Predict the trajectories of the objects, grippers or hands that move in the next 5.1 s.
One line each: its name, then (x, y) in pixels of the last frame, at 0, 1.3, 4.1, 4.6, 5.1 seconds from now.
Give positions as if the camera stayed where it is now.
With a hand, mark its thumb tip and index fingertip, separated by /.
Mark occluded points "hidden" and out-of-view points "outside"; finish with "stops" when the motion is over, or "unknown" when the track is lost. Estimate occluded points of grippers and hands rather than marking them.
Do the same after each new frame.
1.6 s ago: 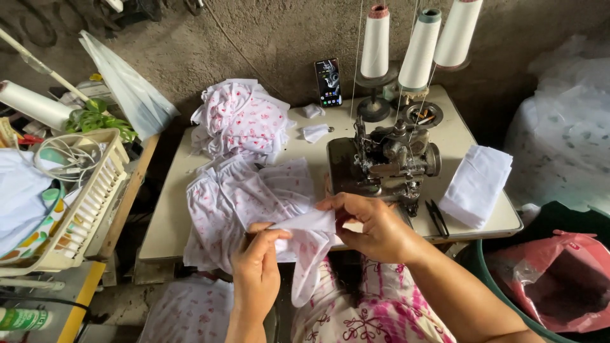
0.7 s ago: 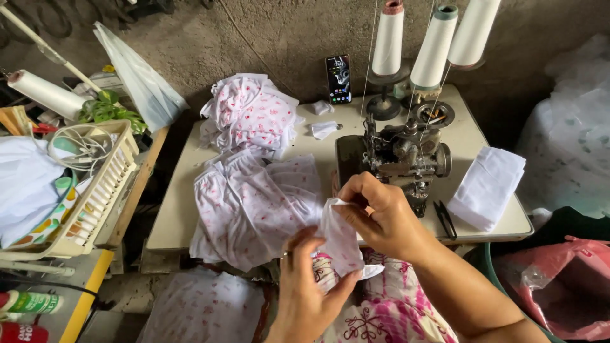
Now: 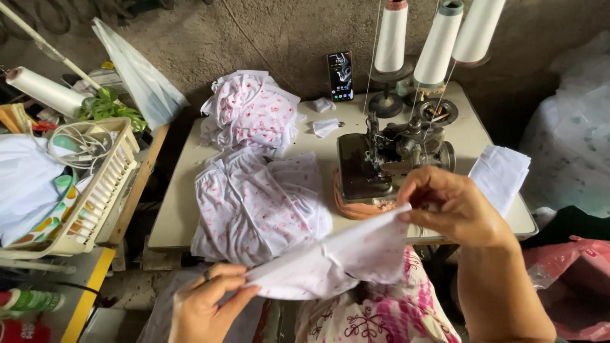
white pink-print fabric piece: (329, 259) (246, 207) (260, 206) stops
left hand: (256, 287)/(246, 283) (231, 281)/(234, 275) unknown
right hand: (400, 220)/(401, 203) (309, 228)/(305, 227) (310, 235)/(307, 218) (309, 235)/(304, 218) (308, 233)/(308, 213)

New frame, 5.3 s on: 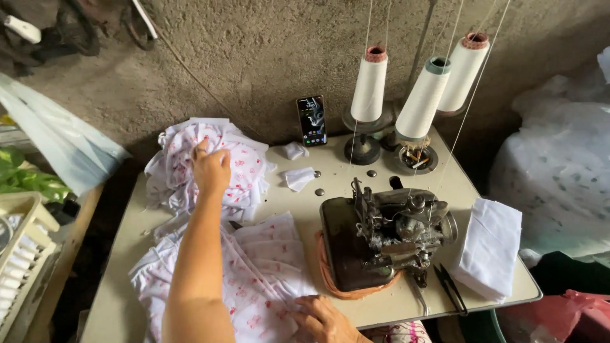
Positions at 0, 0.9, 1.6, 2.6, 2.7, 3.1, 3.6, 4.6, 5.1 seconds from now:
white pink-print fabric piece: hidden (218, 250) outside outside outside outside outside outside outside
crumpled white pink-print fabric bunch: (217, 157) (228, 288) outside outside stops
left hand: (225, 152)/(225, 150) (167, 232)/(150, 222) (267, 325)/(264, 316) unknown
right hand: (296, 336)/(292, 311) outside/(320, 280) outside outside outside outside outside/(423, 336) (446, 333)/(429, 314) outside/(415, 341)

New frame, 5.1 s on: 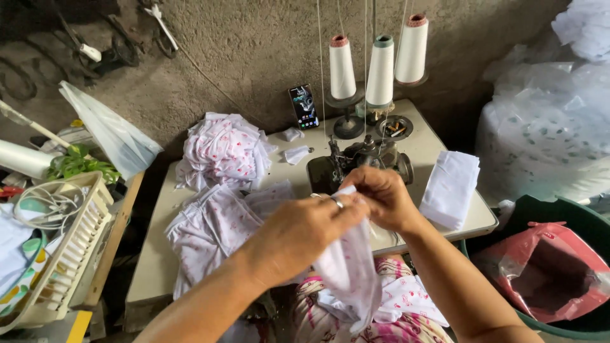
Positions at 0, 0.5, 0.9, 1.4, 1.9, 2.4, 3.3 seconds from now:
white pink-print fabric piece: (348, 262) (349, 265) (312, 243) (290, 250) (305, 237) (302, 240) (350, 267)
left hand: (340, 230)/(366, 212) (356, 238)/(341, 220) (315, 188)/(302, 184) (249, 191)/(245, 182) (253, 202)/(248, 202) (274, 198)/(270, 196) (362, 232)/(348, 195)
right hand: (350, 196)/(345, 194) (337, 193)/(339, 189) (324, 239)/(324, 216) (333, 262)/(327, 260) (339, 239)/(342, 236) (348, 245)/(352, 245) (373, 287)/(375, 280)

